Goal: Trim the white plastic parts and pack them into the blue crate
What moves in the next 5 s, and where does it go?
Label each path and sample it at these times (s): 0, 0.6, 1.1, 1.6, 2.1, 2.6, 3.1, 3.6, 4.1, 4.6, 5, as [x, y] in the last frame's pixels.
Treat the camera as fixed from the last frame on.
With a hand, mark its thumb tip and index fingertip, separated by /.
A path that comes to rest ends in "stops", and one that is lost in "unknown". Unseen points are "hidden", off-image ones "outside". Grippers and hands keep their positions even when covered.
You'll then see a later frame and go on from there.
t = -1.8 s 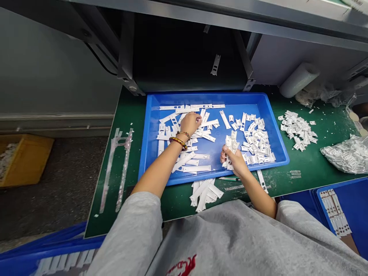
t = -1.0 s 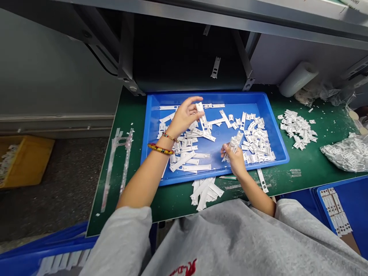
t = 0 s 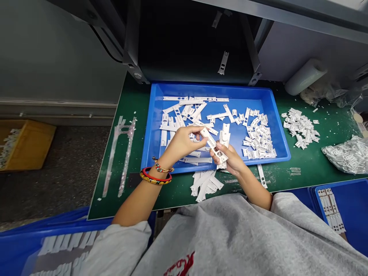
bunch of white plastic strips: [224, 143] [235, 143] [234, 143] [232, 138] [219, 138] [221, 140] [230, 144] [234, 143] [224, 146] [224, 145] [235, 147]
white slotted plastic strip: hidden [198, 110] [198, 111] [185, 104] [210, 141] [213, 141] hidden hidden hidden hidden hidden
white slotted plastic strip: hidden hidden hidden hidden hidden [203, 101] [208, 105] [211, 103] [213, 141] [217, 142] hidden
left hand: [206, 138]/[209, 137] [202, 117]/[198, 112] [191, 113]/[194, 110] [184, 106]/[182, 101] [206, 133]/[217, 126] [206, 134]/[217, 125] [201, 108]/[208, 104] [209, 103]/[212, 102] [217, 137]/[221, 134] [210, 134]/[222, 130] [220, 129]/[230, 128]
right hand: [216, 143]/[216, 149] [229, 141]/[229, 143] [227, 142]/[227, 143] [222, 139]/[227, 139] [207, 144]/[211, 141] [213, 141]/[211, 141] [225, 147]/[225, 140] [232, 134]/[231, 137] [210, 150]/[213, 143] [213, 148]/[218, 144] [231, 153]/[227, 148]

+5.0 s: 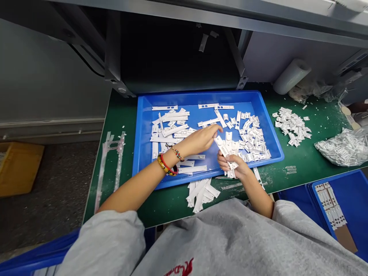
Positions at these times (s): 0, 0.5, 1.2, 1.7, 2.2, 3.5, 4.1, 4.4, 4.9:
bunch of white plastic strips: [228, 153] [237, 151] [226, 150] [222, 157] [222, 168] [225, 160] [216, 168] [214, 177] [214, 176]
white slotted plastic strip: [225, 107] [223, 106] [219, 151] hidden hidden hidden hidden hidden hidden
left hand: [211, 136]/[221, 134] [221, 107]/[224, 108] [214, 156]/[212, 149] [208, 151]/[216, 148] [206, 156]/[210, 160] [221, 173]/[215, 174] [205, 173]/[210, 163] [202, 173]/[203, 162] [197, 169]/[206, 162]
right hand: [224, 160]/[220, 155] [230, 148]/[231, 150] [219, 148]/[215, 150] [215, 160]/[212, 158] [215, 170]/[212, 171] [212, 164]/[214, 157] [204, 176]/[207, 165] [206, 184]/[202, 175] [207, 180]/[204, 175]

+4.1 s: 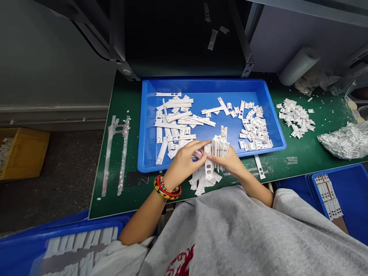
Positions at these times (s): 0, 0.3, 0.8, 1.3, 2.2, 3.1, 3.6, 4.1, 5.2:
bunch of white plastic strips: [219, 151] [217, 159] [216, 159] [224, 155] [227, 147] [230, 149] [228, 149] [232, 144] [246, 189]
left hand: [208, 155]/[213, 146] [205, 155]/[206, 145] [200, 150]/[209, 145] [193, 128]/[202, 127] unknown
right hand: [207, 157]/[209, 149] [208, 164]/[204, 157] [210, 160]/[206, 158] [217, 157]/[216, 150] [221, 148]/[221, 142] [225, 146]/[222, 143] [225, 146]/[222, 143] [227, 142]/[226, 139] [237, 180]/[235, 181]

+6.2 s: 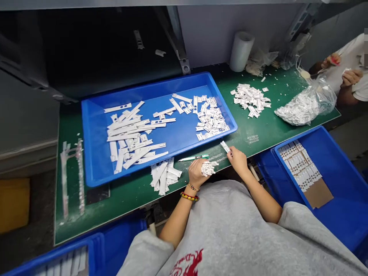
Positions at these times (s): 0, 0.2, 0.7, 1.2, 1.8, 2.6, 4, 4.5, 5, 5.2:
bunch of white plastic strips: [209, 168] [202, 160] [225, 158] [279, 200] [304, 227] [315, 198] [318, 205] [318, 206] stops
white slotted plastic strip: [227, 150] [230, 157] [237, 166] [295, 222] [317, 252] [309, 202] hidden [307, 207] stops
white slotted plastic strip: hidden hidden hidden hidden hidden hidden [334, 202] [301, 205] [322, 203] [335, 201]
left hand: [211, 166]/[206, 163] [210, 156]/[208, 155] [233, 161]/[229, 156] [285, 210]/[284, 203] [310, 239]/[309, 235] [323, 202]/[312, 198] [328, 207]/[316, 203] [327, 205]/[316, 202] [326, 206]/[312, 203] [326, 207]/[311, 200]
right hand: [230, 153]/[227, 153] [232, 157]/[226, 157] [236, 173]/[232, 163] [296, 224]/[279, 210] [317, 253]/[297, 241] [309, 208]/[305, 205] [335, 196]/[323, 196] [301, 205]/[297, 203] [313, 196]/[311, 201] [331, 204]/[323, 205]

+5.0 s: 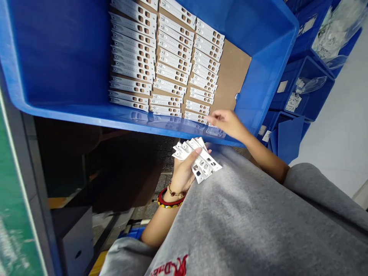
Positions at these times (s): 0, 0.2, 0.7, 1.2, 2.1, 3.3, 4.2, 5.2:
white slotted plastic strip: [210, 157] [211, 155] [226, 108] [220, 111] [218, 114] stops
white slotted plastic strip: hidden hidden hidden hidden [203, 151] [208, 151] [223, 106] [223, 108]
right hand: [205, 121]/[209, 126] [204, 144]/[205, 144] [220, 101]/[218, 95] [219, 115]/[217, 106] [218, 121]/[219, 115] [206, 158]/[209, 151] [225, 105]/[223, 107] [226, 107]/[223, 107]

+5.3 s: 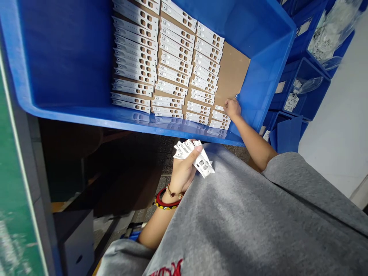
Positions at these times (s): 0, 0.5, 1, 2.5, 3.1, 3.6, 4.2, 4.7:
white slotted plastic strip: hidden [208, 154] [222, 100] [223, 104] [222, 106] [222, 109] stops
left hand: [202, 146]/[195, 143] [200, 143]/[194, 142] [200, 146]/[193, 149] [200, 146]/[194, 149] [200, 146]/[194, 148] [200, 146]/[194, 149] [199, 148]/[194, 152] [196, 147]/[194, 152]
right hand: [225, 106]/[223, 105] [199, 153]/[200, 147] [222, 101]/[219, 100] [224, 108]/[222, 107] [220, 114]/[220, 109] [221, 113]/[221, 111] [221, 113]/[221, 112] [222, 116]/[221, 115]

